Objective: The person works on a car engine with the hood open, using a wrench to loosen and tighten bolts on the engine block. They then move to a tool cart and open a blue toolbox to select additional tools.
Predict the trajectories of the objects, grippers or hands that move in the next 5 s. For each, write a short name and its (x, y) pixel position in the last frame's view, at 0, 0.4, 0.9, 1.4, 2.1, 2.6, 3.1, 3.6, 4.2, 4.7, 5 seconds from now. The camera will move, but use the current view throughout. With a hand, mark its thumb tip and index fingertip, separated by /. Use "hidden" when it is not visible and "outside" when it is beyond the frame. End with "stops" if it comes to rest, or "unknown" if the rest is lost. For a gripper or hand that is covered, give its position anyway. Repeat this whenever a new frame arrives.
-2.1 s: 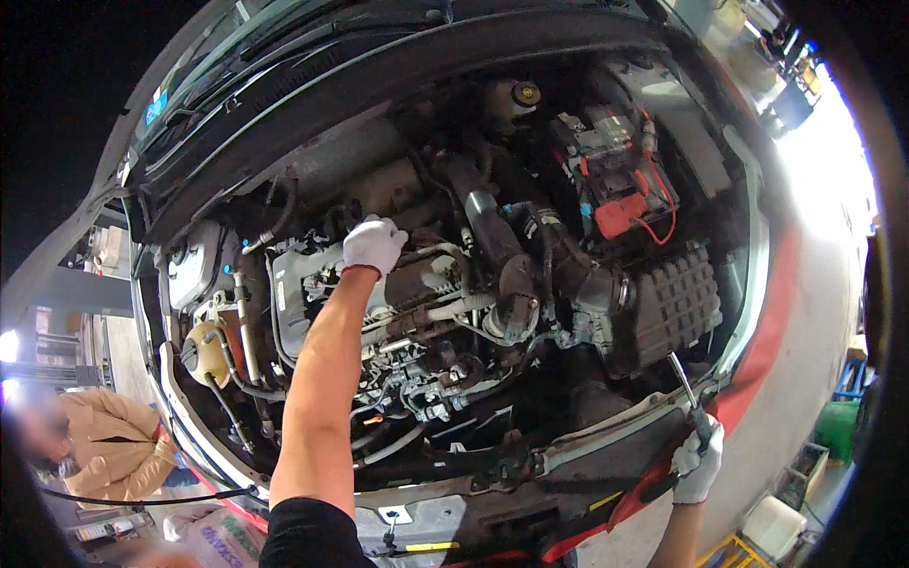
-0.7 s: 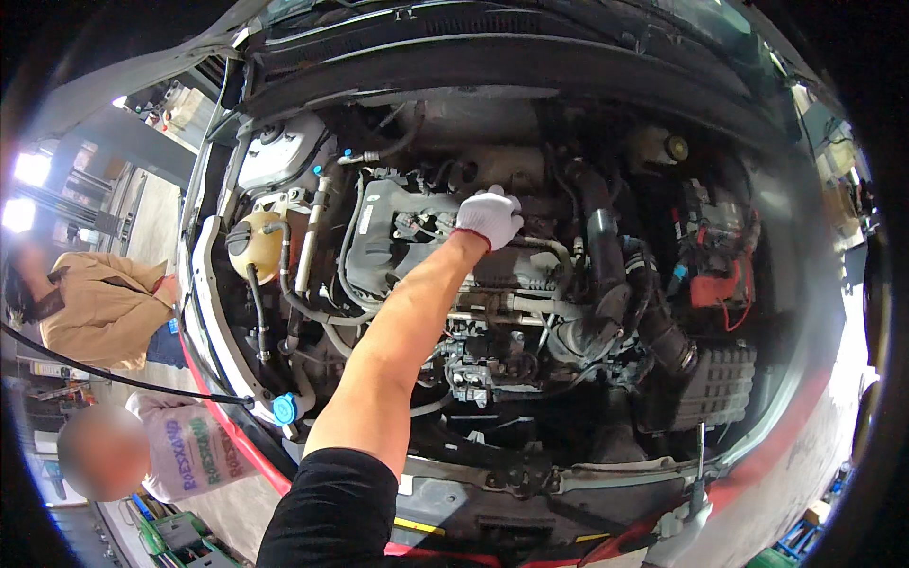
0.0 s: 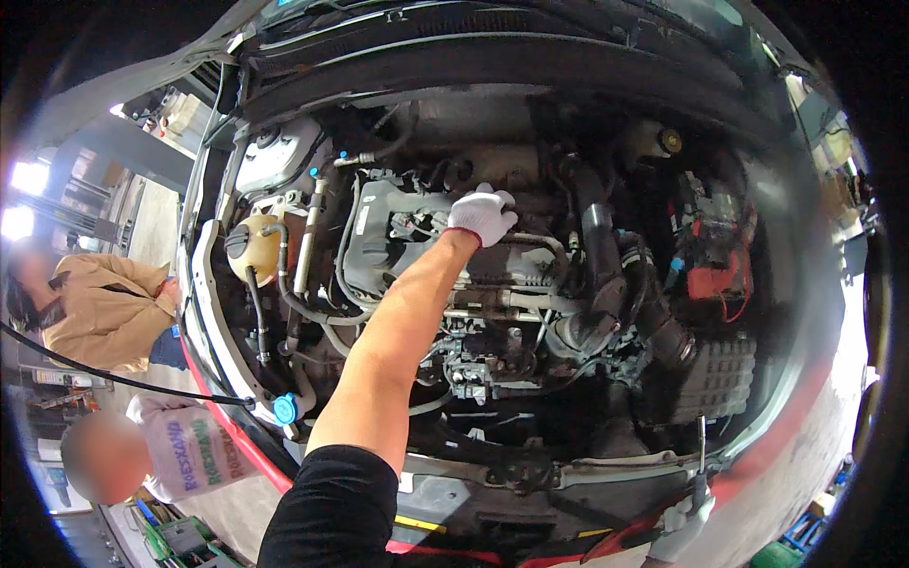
ratchet wrench with black handle and socket extension: (700, 477) (698, 473) (702, 471) (701, 474) (699, 477) (700, 474) (699, 469) (706, 465) (397, 213) (387, 212) (376, 181)
left hand: (511, 214)/(499, 208) (508, 215)/(502, 211) (525, 212)/(509, 208) (514, 212)/(502, 209) (411, 166)/(431, 175) (427, 204)/(435, 202) (427, 215)/(428, 212) (401, 205)/(399, 201) (321, 213)/(328, 218) (352, 202)/(347, 185) (371, 196)/(375, 163)
right hand: (717, 495)/(696, 498) (713, 488)/(697, 481) (716, 496)/(701, 477) (716, 493)/(697, 481) (715, 497)/(700, 482) (716, 494)/(700, 483) (716, 492)/(700, 480) (716, 483)/(702, 469) (396, 198)/(415, 190) (382, 197)/(399, 185) (371, 193)/(386, 177)

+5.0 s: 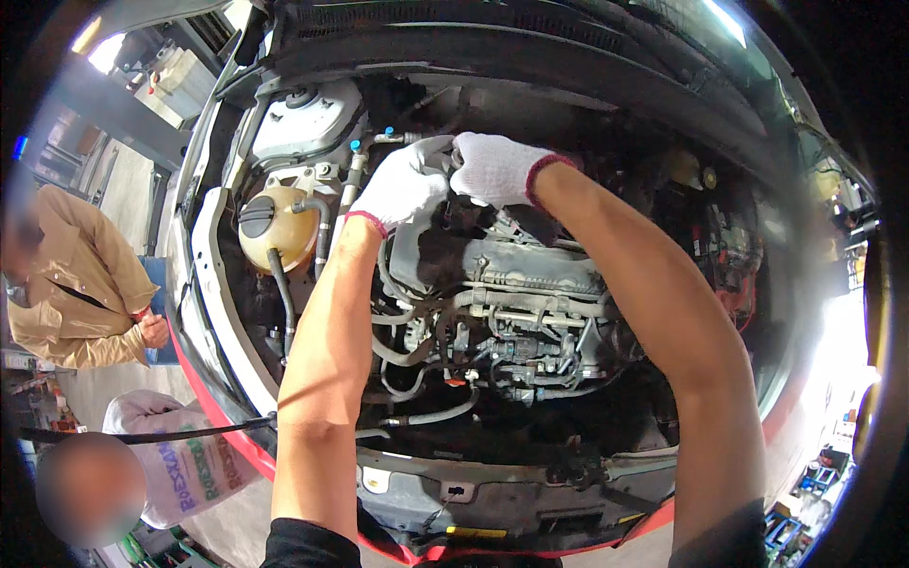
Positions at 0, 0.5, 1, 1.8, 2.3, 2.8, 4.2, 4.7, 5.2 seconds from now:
ratchet wrench with black handle and socket extension: (454, 168) (463, 158) (445, 165) (431, 174) (422, 179) (462, 150) (425, 167) (464, 163) (448, 160)
left hand: (450, 183)/(447, 146) (473, 158)/(457, 160) (477, 173)/(452, 167) (467, 178)/(441, 173) (458, 175)/(436, 171) (484, 175)/(466, 172) (460, 182)/(449, 177) (476, 179)/(457, 173) (479, 175)/(454, 173)
right hand: (455, 180)/(463, 165) (498, 177)/(496, 167) (389, 161)/(401, 162) (389, 171)/(411, 163) (388, 153)/(431, 155) (439, 112)/(478, 126) (359, 125)/(370, 116) (390, 116)/(409, 109) (416, 119)/(444, 116)

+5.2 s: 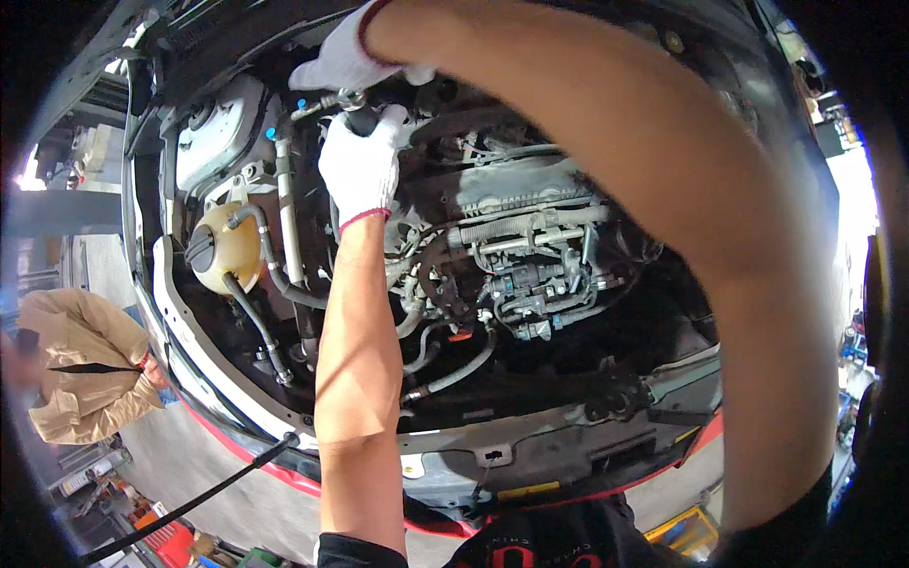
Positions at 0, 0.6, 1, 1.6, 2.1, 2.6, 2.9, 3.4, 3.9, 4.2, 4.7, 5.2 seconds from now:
ratchet wrench with black handle and socket extension: (357, 108) (401, 171) (378, 135) (373, 137) (374, 129) (397, 113) (419, 130) (382, 72) (397, 85) (391, 88) (409, 114) (405, 119)
left hand: (399, 109)/(375, 118) (387, 141)/(366, 136) (398, 179)/(373, 170) (398, 178)/(367, 163) (393, 169)/(377, 168) (404, 172)/(378, 171) (401, 168)/(373, 164) (388, 173)/(377, 174) (361, 140)/(351, 146) (311, 133)/(327, 136) (336, 111)/(345, 105) (374, 139)/(376, 147)
right hand: (294, 83)/(331, 65) (328, 135)/(339, 118) (346, 119)/(356, 109) (351, 129)/(359, 112) (362, 110)/(358, 101) (398, 95)/(400, 88) (386, 98)/(399, 90) (409, 82)/(415, 73) (411, 60)/(401, 51) (405, 67)/(383, 55) (379, 94)/(390, 77) (374, 96)/(376, 85)

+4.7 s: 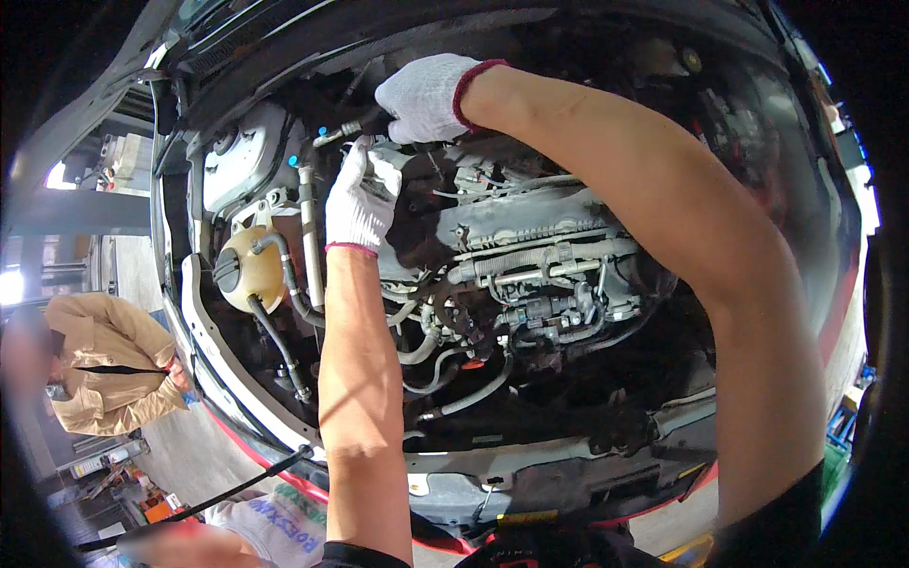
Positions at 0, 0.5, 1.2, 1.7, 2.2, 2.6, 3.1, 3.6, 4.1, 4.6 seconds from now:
left hand: (355, 145)/(364, 138) (393, 171)/(396, 178) (448, 180)/(422, 178) stops

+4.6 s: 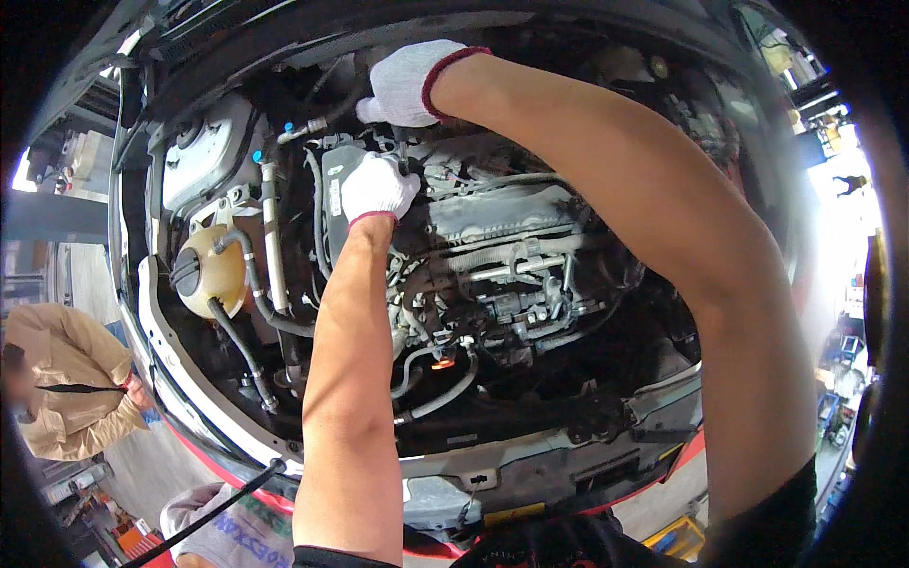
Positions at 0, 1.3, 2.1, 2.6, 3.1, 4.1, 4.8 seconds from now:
ratchet wrench with black handle and socket extension: (398, 138) (393, 149) (621, 184) (762, 392) (739, 375) (691, 450) (683, 455)
left hand: (413, 178)/(391, 176) (412, 178)/(388, 173) (400, 175)/(391, 167) (393, 177)/(386, 171) (390, 176)/(378, 171) (397, 168)/(382, 159) (409, 171)/(391, 166)
right hand: (369, 118)/(385, 96) (380, 117)/(376, 101) (627, 168)/(613, 169) (764, 411)/(754, 419) (744, 390)/(733, 385) (660, 443)/(649, 437) (661, 461)/(661, 430)

